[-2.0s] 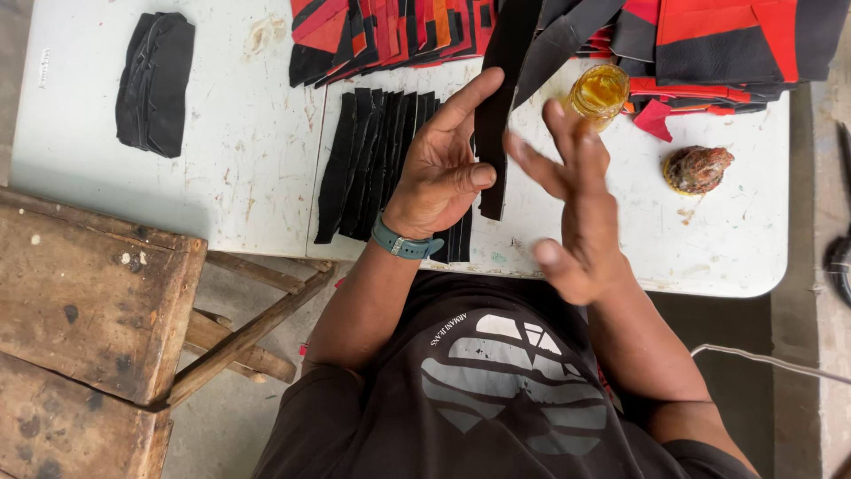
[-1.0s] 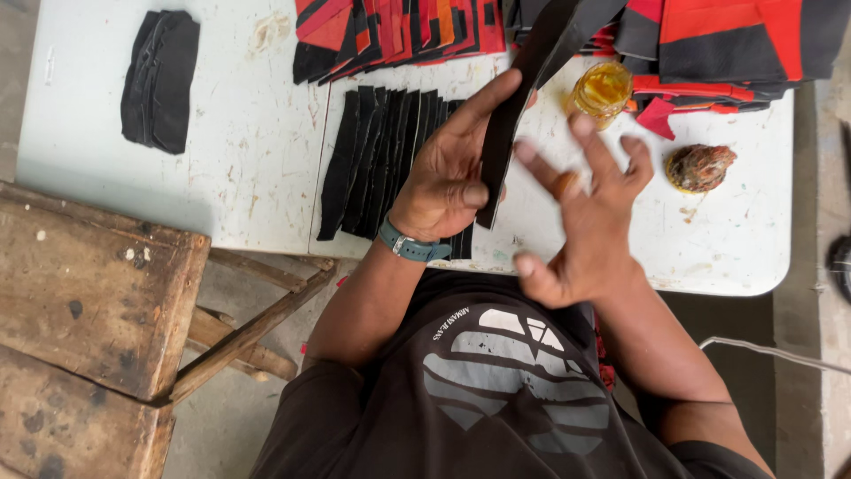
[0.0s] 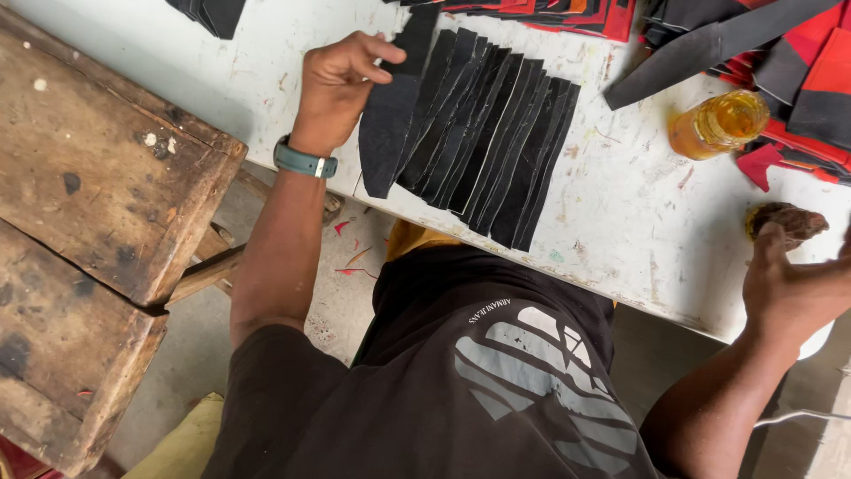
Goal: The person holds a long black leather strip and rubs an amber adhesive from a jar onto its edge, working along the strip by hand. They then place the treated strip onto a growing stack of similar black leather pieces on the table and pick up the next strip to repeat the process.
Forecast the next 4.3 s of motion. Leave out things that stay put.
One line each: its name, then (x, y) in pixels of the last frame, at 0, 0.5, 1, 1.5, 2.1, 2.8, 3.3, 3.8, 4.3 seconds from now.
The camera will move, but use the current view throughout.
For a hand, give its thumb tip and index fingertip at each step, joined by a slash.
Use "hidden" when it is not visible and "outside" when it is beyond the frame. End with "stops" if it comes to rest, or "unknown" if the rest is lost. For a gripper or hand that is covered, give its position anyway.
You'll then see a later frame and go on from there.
long black leather strip: (392, 104) (409, 110) stops
long black leather strip: (718, 43) (718, 43) hidden hidden (591, 218) (573, 228) (573, 198) (581, 181) (556, 191)
glue-encrusted jar lid: (783, 224) (784, 225) (767, 225) (762, 220) (817, 224) stops
left hand: (386, 68)/(388, 72) (398, 77)/(410, 80) unknown
right hand: (779, 242)/(821, 231) (771, 236)/(805, 217) (728, 238)/outside (732, 233)/outside (669, 238)/(709, 157) (657, 243)/(673, 181) (611, 246)/(631, 180) (628, 238)/(652, 201) (696, 160)/(710, 135)

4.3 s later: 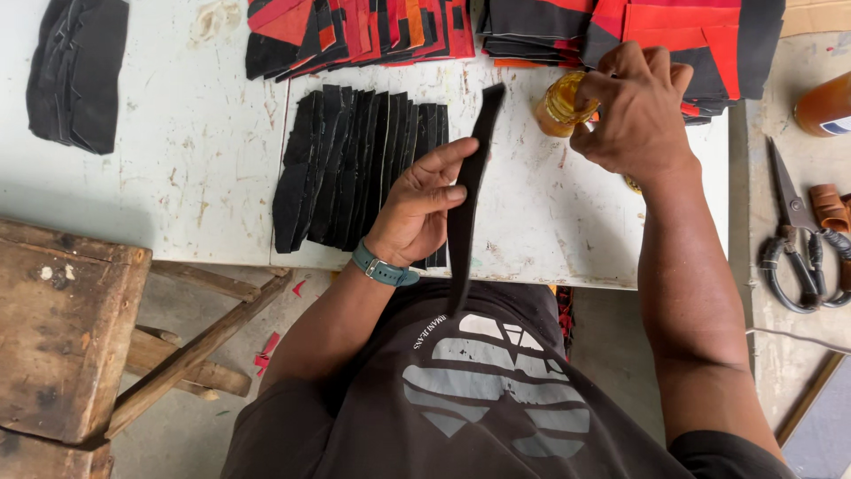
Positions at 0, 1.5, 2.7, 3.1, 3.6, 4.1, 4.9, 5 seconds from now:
long black leather strip: (465, 200) (488, 134) (453, 137) (456, 146) (488, 152) (471, 109) (486, 93) (486, 90)
left hand: (458, 195)/(466, 147) (472, 178)/(484, 126) (447, 186)/(444, 146) (452, 179)/(452, 124) (484, 184)/(499, 119) (483, 149)/(479, 112) (482, 185)/(477, 125) (484, 187)/(476, 113)
right hand: (583, 135)/(585, 110) (501, 248)/(497, 187) (559, 147)/(579, 95) (594, 176)/(596, 129) (536, 236)/(523, 171) (508, 245)/(548, 152) (576, 245)/(526, 163) (563, 248)/(523, 166)

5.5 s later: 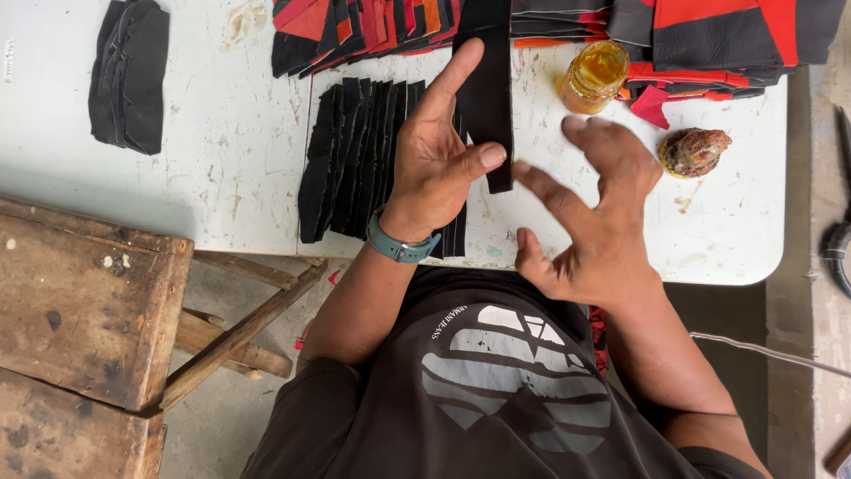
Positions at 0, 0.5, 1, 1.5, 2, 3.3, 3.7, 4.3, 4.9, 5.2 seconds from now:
long black leather strip: (488, 47) (507, 67) (488, 53) (498, 70) (503, 78) (296, 159) (320, 162) (310, 159) stops
glass jar of amber adhesive: (593, 77) (593, 77) (593, 77) (593, 77) (593, 77) (593, 77) (593, 77) (593, 77) (696, 96) (734, 59)
glue-encrusted jar lid: (693, 152) (693, 152) (693, 152) (693, 152) (693, 152) (705, 150) (725, 141) (624, 51) (846, 58) outside
left hand: (501, 154)/(473, 60) (500, 173)/(492, 69) (483, 151)/(473, 73) (495, 143)/(485, 68) (490, 160)/(495, 84) (288, 139)/(286, 135) (310, 145)/(330, 139) (566, 141)/(554, 48) (712, 168)/(714, 107) (724, 133)/(699, 82)
right hand: (526, 237)/(528, 178) (542, 241)/(522, 175) (609, 113)/(617, 75) (559, 216)/(557, 151) (528, 214)/(508, 164) (705, 165)/(740, 145) (722, 156)/(760, 137) (604, 89)/(633, 19) (813, 133)/outside (825, 83)/outside

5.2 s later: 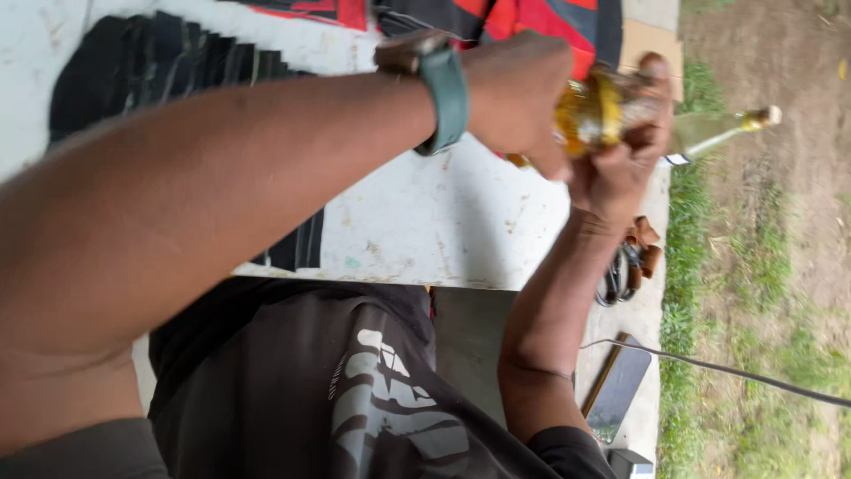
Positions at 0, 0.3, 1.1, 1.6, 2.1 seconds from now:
glass jar of amber adhesive: (569, 121) (543, 105) (453, 140) (498, 192) (517, 202)
glue-encrusted jar lid: (625, 104) (573, 78) (465, 106) (498, 183) (516, 194)
left hand: (545, 173)/(530, 128) (537, 136)/(515, 69) (439, 166)/(430, 95) (460, 214)/(469, 155) (492, 223)/(497, 156)
right hand: (606, 151)/(652, 61) (567, 116)/(595, 59) (433, 166)/(470, 103) (458, 209)/(550, 145) (473, 220)/(563, 167)

